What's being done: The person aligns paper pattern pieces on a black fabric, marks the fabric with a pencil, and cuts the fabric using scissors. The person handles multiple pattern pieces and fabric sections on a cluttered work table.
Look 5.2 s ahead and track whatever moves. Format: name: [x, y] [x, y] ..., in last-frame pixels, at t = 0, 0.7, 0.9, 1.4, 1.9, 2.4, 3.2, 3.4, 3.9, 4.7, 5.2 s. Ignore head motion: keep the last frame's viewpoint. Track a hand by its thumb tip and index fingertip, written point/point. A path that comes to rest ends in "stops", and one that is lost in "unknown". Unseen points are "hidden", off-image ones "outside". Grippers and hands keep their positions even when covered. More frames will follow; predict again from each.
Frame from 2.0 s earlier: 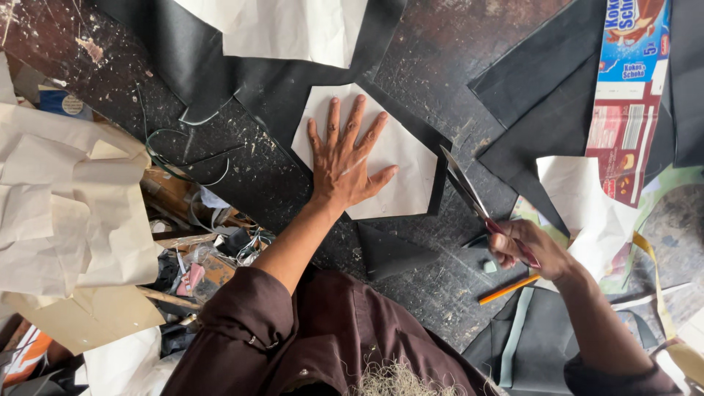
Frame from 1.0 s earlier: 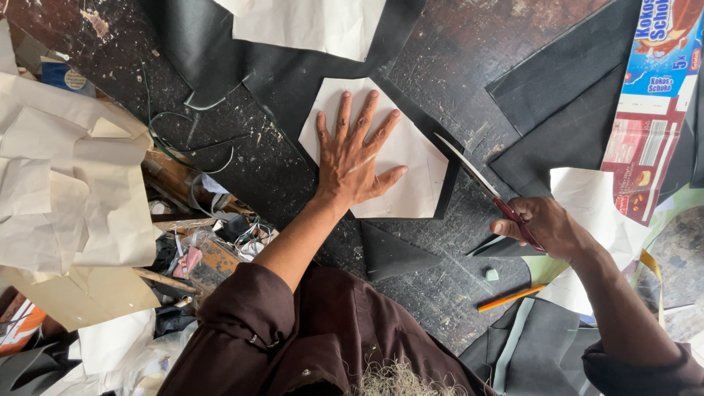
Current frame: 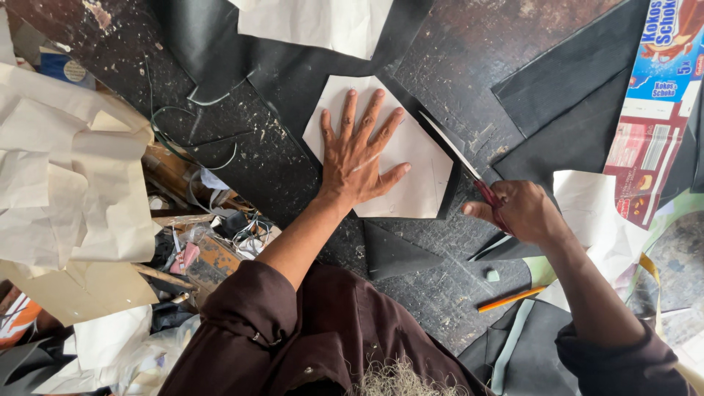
red-handled scissors: [477, 181] [462, 162] [461, 160] [447, 145] [440, 136] [484, 110] [468, 86] [470, 85] [436, 92] [404, 93] [469, 230]
left hand: [407, 165]/[400, 109] [407, 161]/[386, 101] [408, 162]/[384, 101] [409, 163]/[382, 102] [408, 160]/[381, 101] [406, 165]/[394, 116] [409, 167]/[400, 119] [410, 167]/[399, 118] [409, 166]/[400, 118] [406, 165]/[397, 118] [387, 157]/[387, 110]
right hand: [469, 215]/[496, 213] [450, 193]/[487, 195] [451, 194]/[486, 197] [432, 176]/[465, 186] [426, 169]/[458, 176] [501, 131]/[513, 134] [491, 113]/[496, 92] [489, 113]/[497, 94] [446, 125]/[471, 99] [404, 129]/[441, 109] [474, 256]/[468, 273]

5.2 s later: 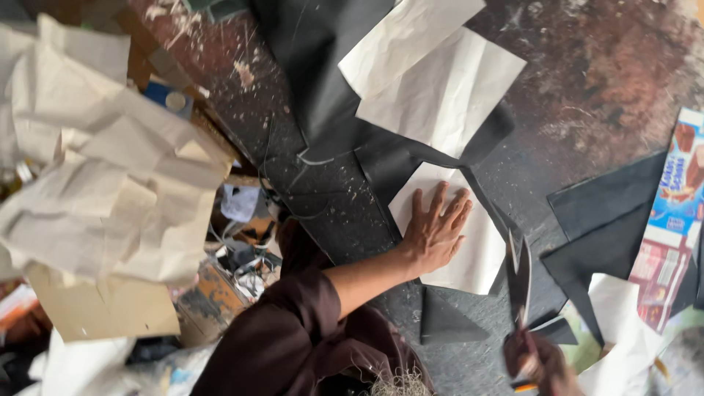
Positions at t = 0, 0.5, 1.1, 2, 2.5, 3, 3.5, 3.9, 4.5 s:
red-handled scissors: [519, 314] [348, 315] [357, 251] [354, 247] [352, 245] [367, 226] [376, 211] [359, 228] [481, 362]
left hand: [461, 238]/[467, 200] [444, 183]/[458, 195] [468, 201]/[469, 188] [464, 197]/[461, 189] [466, 198]/[464, 191] [468, 198]/[467, 190] [469, 200]/[467, 190] [472, 202]/[470, 189] [470, 228]/[490, 209]
right hand: [526, 339]/[516, 354] [346, 338]/[334, 349] [348, 263]/[331, 277] [337, 254]/[328, 275] [331, 252]/[326, 277] [353, 231]/[341, 252] [358, 215]/[346, 240] [336, 244]/[337, 265] [442, 367]/[465, 376]

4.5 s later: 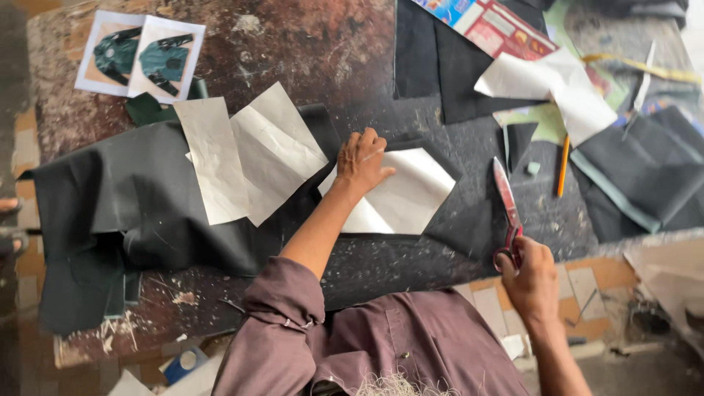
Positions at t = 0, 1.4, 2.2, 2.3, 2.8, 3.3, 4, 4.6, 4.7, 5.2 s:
red-handled scissors: [512, 218] [494, 191] stops
white hexagonal paper pattern: [394, 192] [392, 135] [363, 109] [364, 110] [342, 129] [340, 114] [338, 118] [402, 65] [443, 43] [435, 82]
black hexagonal fabric piece: [440, 157] [424, 188] [405, 99] [405, 101] [383, 114] [379, 105] [380, 103] [428, 23] outside [393, 98]
large black fabric sheet: [143, 198] [149, 197] [144, 193] [144, 193] [137, 205] [134, 217] stops
wide white paper pattern: [275, 148] [275, 144] [268, 145] [268, 145] [250, 171] [249, 168] [258, 162] stops
narrow white paper pattern: [212, 160] [215, 155] [215, 154] [215, 154] [197, 167] [198, 166] [203, 166] stops
thin black fabric strip: [408, 138] [408, 138] [408, 138] [408, 138] [231, 227] [238, 231] [242, 227] stops
left hand: [389, 174]/[379, 151] [322, 188]/[310, 192] [334, 110]/[310, 97] [338, 105]/[309, 89] [319, 127]/[298, 122] [315, 112]/[294, 110] [342, 222]/[337, 220] [314, 226]/[311, 223] [308, 222]/[306, 218] [342, 200]/[340, 195]
right hand: [499, 255]/[516, 239] [381, 88]/[383, 67] [398, 147]/[412, 126] [398, 151]/[413, 126] [379, 165]/[388, 140] [373, 157]/[382, 130] [363, 129]/[391, 120] [437, 62]/[448, 61] [481, 47]/[486, 37] [456, 95]/[473, 79]

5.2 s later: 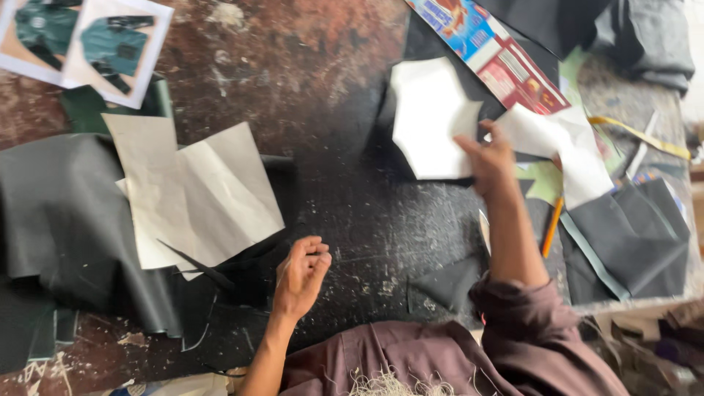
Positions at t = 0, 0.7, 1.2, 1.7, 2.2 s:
white hexagonal paper pattern: [433, 119] [371, 239] [370, 235] stops
black hexagonal fabric piece: [385, 126] [413, 231] [415, 229] [410, 224] [409, 225]
left hand: [321, 253]/[318, 241] [334, 240]/[307, 212] [336, 232]/[317, 203] [336, 232]/[318, 205] [371, 278]/[355, 229]
right hand: [454, 141]/[474, 123] [517, 235]/[522, 217] [474, 252]/[476, 246] [397, 276]/[396, 263] [400, 276]/[399, 264]

